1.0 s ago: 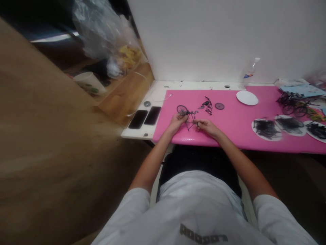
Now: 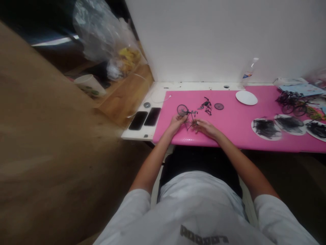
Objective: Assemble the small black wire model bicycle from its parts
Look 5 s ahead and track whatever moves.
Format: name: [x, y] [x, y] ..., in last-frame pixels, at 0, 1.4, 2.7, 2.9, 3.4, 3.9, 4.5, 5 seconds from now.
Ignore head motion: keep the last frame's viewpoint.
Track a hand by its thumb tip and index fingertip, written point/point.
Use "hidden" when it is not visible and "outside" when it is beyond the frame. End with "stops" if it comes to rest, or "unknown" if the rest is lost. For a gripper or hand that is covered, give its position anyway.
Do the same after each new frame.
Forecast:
black model bicycle frame with one wheel: [188, 116] [190, 119] [189, 121] [188, 121] [187, 122] [188, 121] [189, 123] [189, 125]
right hand: [196, 123]/[192, 122] [200, 117]/[196, 122] [198, 119]/[194, 123] [197, 119]/[193, 125] stops

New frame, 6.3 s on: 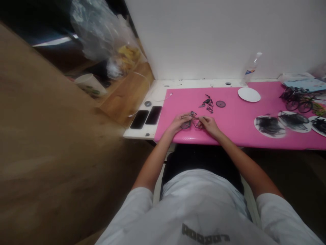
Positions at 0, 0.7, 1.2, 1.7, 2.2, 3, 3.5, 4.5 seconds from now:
right hand: [198, 117]/[197, 121] [197, 118]/[195, 122] [200, 116]/[198, 120] [198, 118]/[196, 123] [198, 118]/[196, 123] [198, 117]/[199, 115] [210, 113]/[211, 106] [207, 118]/[207, 113]

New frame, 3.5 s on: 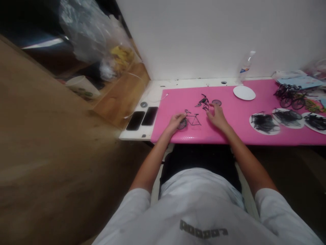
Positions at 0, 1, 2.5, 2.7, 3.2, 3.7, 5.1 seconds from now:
small black wire rear rack piece: [206, 108] [205, 110] [205, 112] [205, 111] [204, 112] [205, 113] [203, 114]
right hand: [206, 112]/[207, 105] [203, 118]/[203, 112] [202, 117]/[201, 113] [202, 118]/[201, 113] [202, 118]/[201, 113] [204, 116]/[205, 111] [204, 117]/[204, 111]

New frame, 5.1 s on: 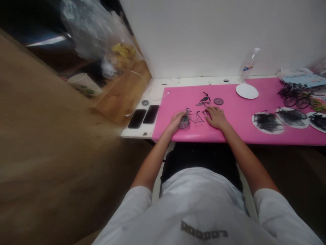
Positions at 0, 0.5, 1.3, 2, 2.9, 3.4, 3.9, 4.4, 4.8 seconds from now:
black model bicycle frame with one wheel: [190, 118] [190, 117] [185, 114] stops
left hand: [186, 111]/[189, 113] [185, 110]/[187, 115] [177, 115]/[171, 110] [177, 114]/[171, 108] [176, 114]/[172, 108] [176, 113]/[171, 108] [177, 111]/[172, 106] [174, 111]/[175, 109] [180, 111]/[178, 116]
right hand: [206, 116]/[206, 110] [205, 116]/[205, 111] [205, 116]/[204, 112] [204, 116]/[204, 111] [206, 113]/[220, 107] [207, 110]/[219, 104] [208, 109]/[218, 104] [205, 111]/[205, 108] [209, 109]/[207, 108]

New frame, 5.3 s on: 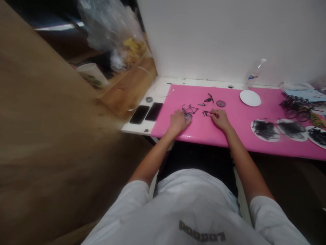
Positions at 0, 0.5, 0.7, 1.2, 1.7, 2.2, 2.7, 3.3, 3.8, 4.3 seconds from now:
black model bicycle frame with one wheel: [189, 112] [193, 111] [194, 111] [196, 112] [193, 110] stops
left hand: [191, 120]/[185, 115] [191, 120]/[189, 111] [192, 120]/[190, 111] [193, 119]/[191, 112] [188, 114]/[185, 108] [185, 116]/[184, 110] [186, 116]/[184, 110] [186, 115]/[185, 111] [204, 118]/[206, 116] [201, 118]/[202, 113]
right hand: [211, 114]/[208, 113] [210, 117]/[207, 114] [210, 117]/[208, 112] [209, 116]/[206, 113] [213, 113]/[210, 112] [212, 113]/[212, 110] [213, 112]/[214, 108] [213, 112]/[214, 108] [207, 113]/[207, 112] [211, 111]/[207, 110]

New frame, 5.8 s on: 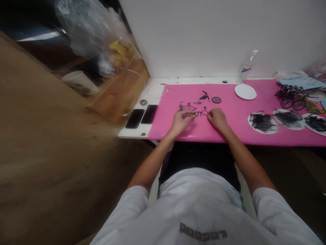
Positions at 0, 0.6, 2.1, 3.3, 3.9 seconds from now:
small black wire rear rack piece: [201, 113] [200, 113] [198, 115] stops
tiny black sprocket: [205, 108] [205, 108] [199, 113] hidden hidden
left hand: [197, 116]/[196, 113] [198, 115]/[196, 112] [201, 117]/[199, 112] [201, 119]/[193, 104] [197, 121]/[194, 112]
right hand: [209, 114]/[208, 116] [205, 111]/[205, 112] [197, 112]/[198, 113] [196, 114]/[196, 114] [196, 116]/[196, 117]

